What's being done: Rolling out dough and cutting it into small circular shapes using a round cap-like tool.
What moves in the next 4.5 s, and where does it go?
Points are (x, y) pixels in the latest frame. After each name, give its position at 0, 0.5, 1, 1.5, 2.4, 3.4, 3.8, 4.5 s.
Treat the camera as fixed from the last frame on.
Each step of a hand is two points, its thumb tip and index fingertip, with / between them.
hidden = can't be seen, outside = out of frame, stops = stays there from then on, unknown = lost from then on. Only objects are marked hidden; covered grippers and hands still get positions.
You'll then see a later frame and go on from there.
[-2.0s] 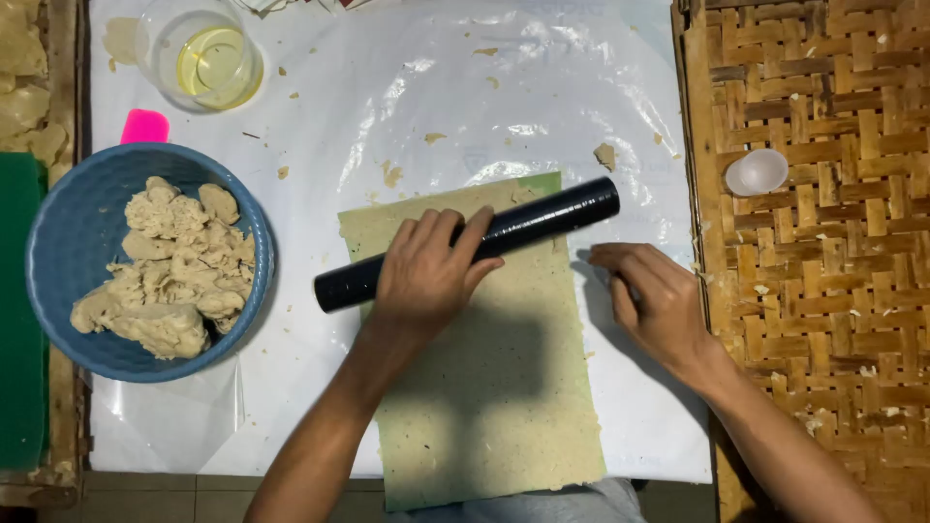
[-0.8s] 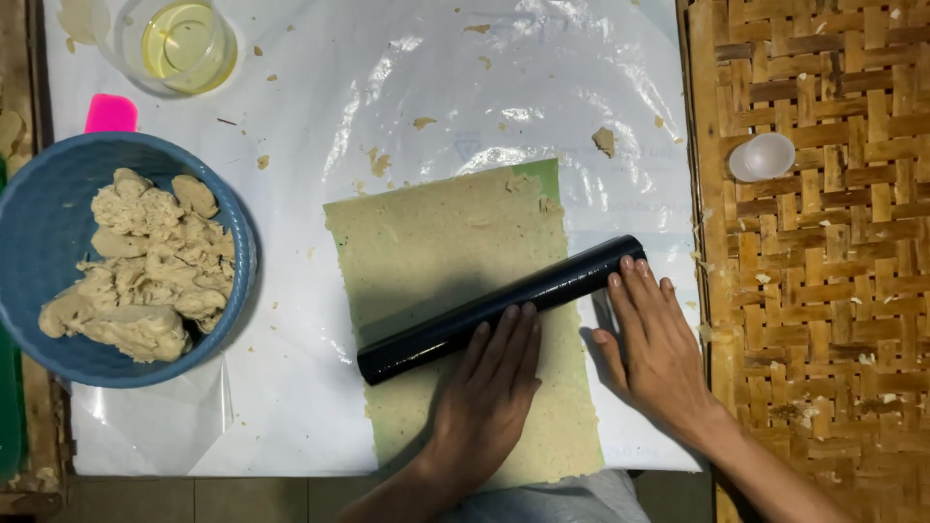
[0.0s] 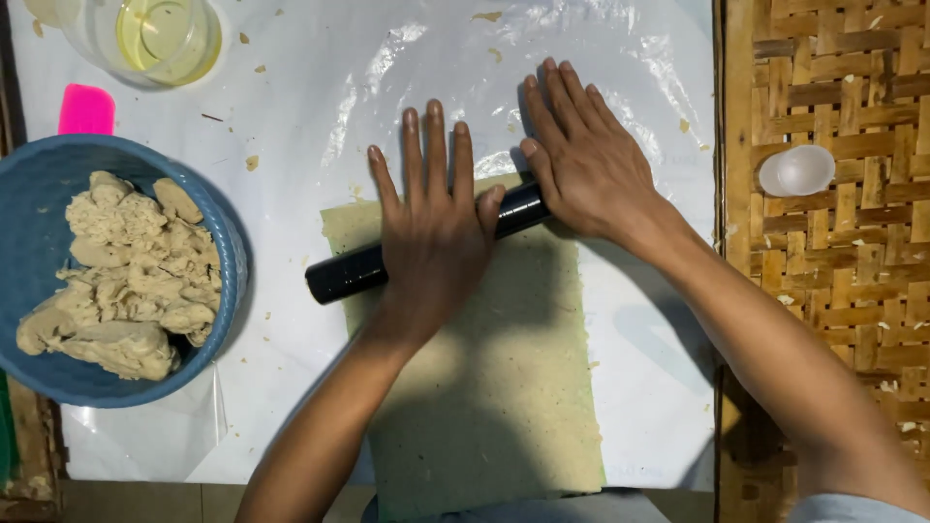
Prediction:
black rolling pin: (465, 234) (465, 184) (441, 143) (449, 147) (480, 220) (454, 153) (453, 133) (451, 121)
small dough lump: hidden hidden (626, 145) (570, 203) hidden hidden hidden hidden
left hand: (501, 185)/(461, 126) (489, 194)/(473, 146) (465, 120)/(447, 89) (477, 168)/(464, 112) (530, 217)/(491, 160) (479, 84)/(430, 28) (475, 131)/(461, 91) (461, 101)/(460, 91)
right hand: (527, 144)/(536, 79) (552, 8)/outside (632, 154)/(632, 134) (570, 223)/(569, 214) (562, 187)/(563, 127) (542, 54)/outside outside (552, 141)/(549, 124)

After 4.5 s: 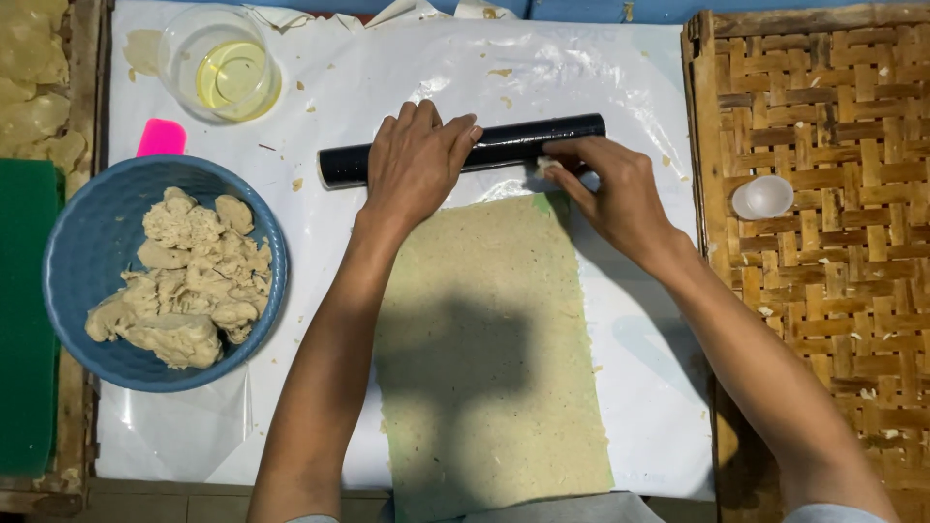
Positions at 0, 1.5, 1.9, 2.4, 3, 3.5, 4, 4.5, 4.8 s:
black rolling pin: (462, 150) (469, 207) (460, 201) (454, 152) (447, 126) (448, 126) (447, 123) (452, 127) (455, 123)
left hand: (472, 132)/(471, 126) (496, 187)/(467, 142) (486, 175)/(460, 131) (483, 160)/(473, 117) (460, 91)/(455, 97) (459, 101)/(460, 107) (458, 98)/(458, 108) (478, 150)/(468, 104) (483, 140)/(469, 91)
right hand: (548, 167)/(547, 153) (546, 162)/(546, 123) (536, 147)/(540, 104) (523, 49)/(535, 6) (555, 155)/(548, 144) (534, 122)/(539, 116) (562, 136)/(553, 122) (567, 191)/(565, 186) (559, 223)/(546, 189)

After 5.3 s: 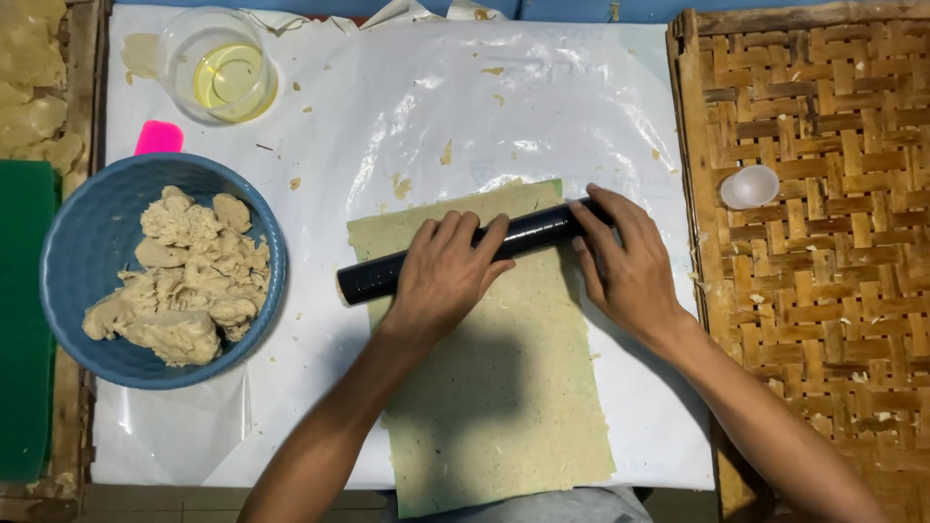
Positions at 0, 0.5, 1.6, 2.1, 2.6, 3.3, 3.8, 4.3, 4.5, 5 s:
black rolling pin: (474, 247) (469, 225) (450, 154) (446, 145) (450, 138) (494, 216) (494, 223) (546, 277) (561, 294) (525, 277)
thin dough scrap: hidden hidden hidden (510, 141) (557, 187) (645, 146) (632, 150) stops
left hand: (510, 258)/(502, 219) (505, 200)/(475, 165) (482, 144)/(471, 111) (459, 106)/(461, 82) (472, 105)/(462, 83) (516, 225)/(500, 175) (501, 227)/(460, 180) (577, 358)/(562, 299) (586, 363)/(566, 311) (507, 317)/(484, 273)
right hand: (580, 235)/(574, 203) (539, 180)/(537, 143) (531, 40)/(547, 4) (524, 153)/(522, 113) (569, 184)/(568, 173) (666, 126)/(660, 106) (504, 156)/(506, 103) (591, 264)/(587, 212) (632, 275)/(617, 245) (479, 221)/(467, 185)

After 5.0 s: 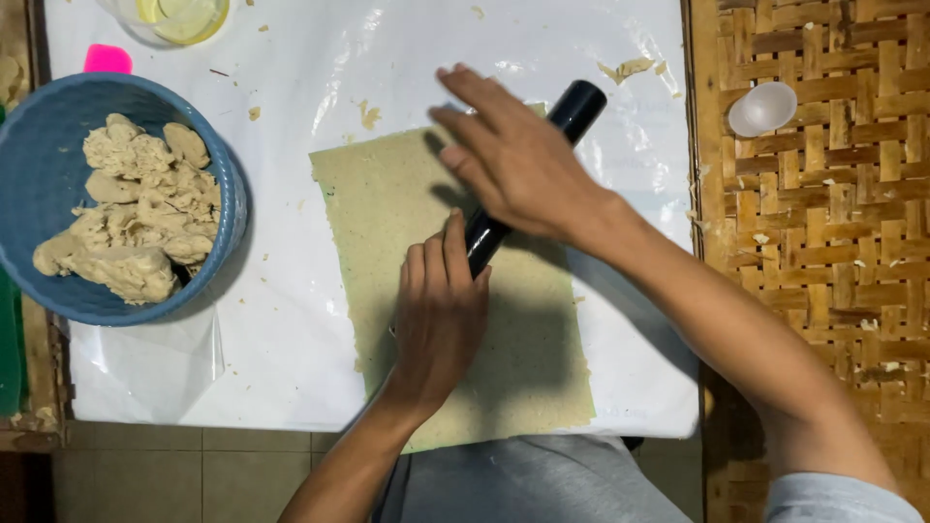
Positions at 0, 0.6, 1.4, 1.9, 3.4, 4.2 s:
black rolling pin: (498, 218) (561, 240) (437, 194) (412, 199) (434, 207) (440, 213)
left hand: (482, 261)/(454, 213) (504, 298)/(440, 238) (470, 316)/(409, 269) (447, 316)/(389, 268) (461, 319)/(405, 272) (461, 325)/(410, 273)
right hand: (444, 153)/(436, 113) (551, 258)/(522, 204) (584, 221)/(579, 176) (591, 220)/(597, 176) (583, 307)/(585, 258) (599, 202)/(604, 179)

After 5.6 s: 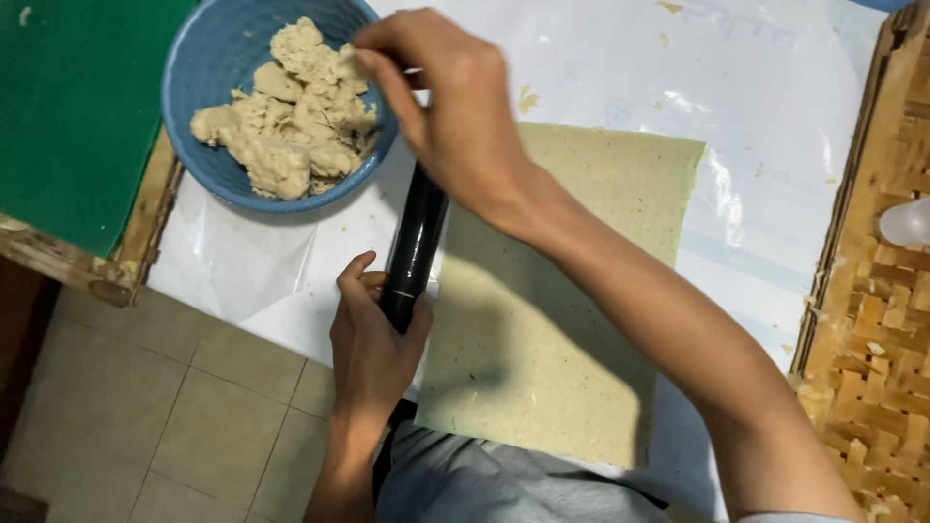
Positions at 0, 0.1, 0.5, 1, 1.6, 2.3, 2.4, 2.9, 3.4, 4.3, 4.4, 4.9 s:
black rolling pin: (423, 225) (412, 221) (408, 180) (435, 206) stops
dough sheet on green mat: (555, 288) (555, 288) (555, 288) (578, 307) (668, 326) (674, 335) stops
translucent round plastic cap: (907, 222) (907, 222) (907, 222) (907, 222) outside (766, 237) (774, 247) (628, 168) (623, 168) (685, 187) (681, 184) (664, 175)
left hand: (424, 308)/(369, 258) (418, 294)/(364, 252) (420, 257)/(379, 225) (509, 194)/(483, 151) (603, 142)/(616, 135) (589, 156)/(618, 144) stops
right hand: (361, 56)/(356, 45) (321, 84)/(295, 38) (709, 114)/(730, 108) (744, 210)/(742, 204) (927, 267)/outside (732, 248)/(775, 208) (744, 253)/(798, 220) (612, 184)/(646, 141) (613, 177)/(650, 155) (673, 202)/(703, 167) (668, 197)/(698, 167) (649, 187)/(681, 165)

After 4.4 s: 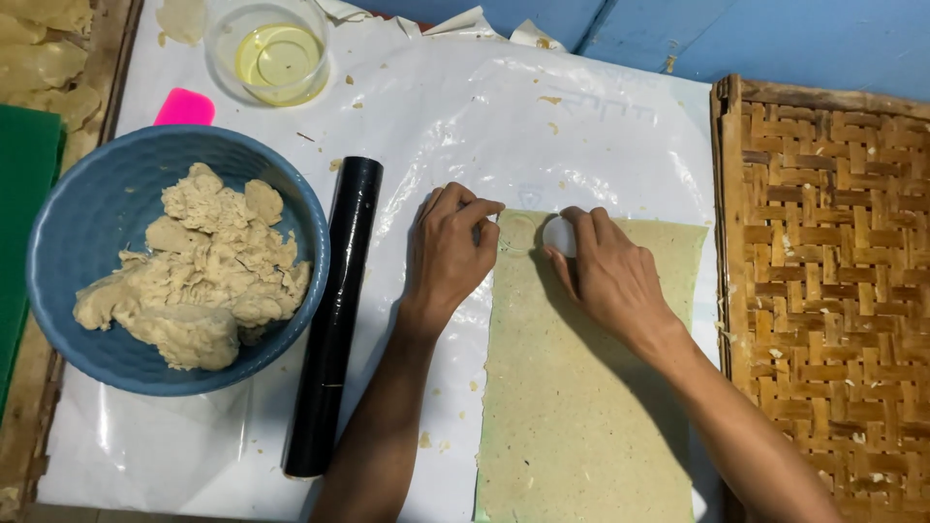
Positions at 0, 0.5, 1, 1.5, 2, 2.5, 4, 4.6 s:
translucent round plastic cap: (561, 235) (543, 230) (554, 234) (581, 239) (574, 237) (625, 243) (641, 247) (677, 243)
right hand: (553, 249)/(570, 215) (535, 241)/(556, 215) (552, 244)/(560, 214) (573, 252)/(590, 217) (565, 246)/(582, 225) (619, 254)/(635, 223) (637, 250)/(653, 230) (677, 249)/(690, 227)

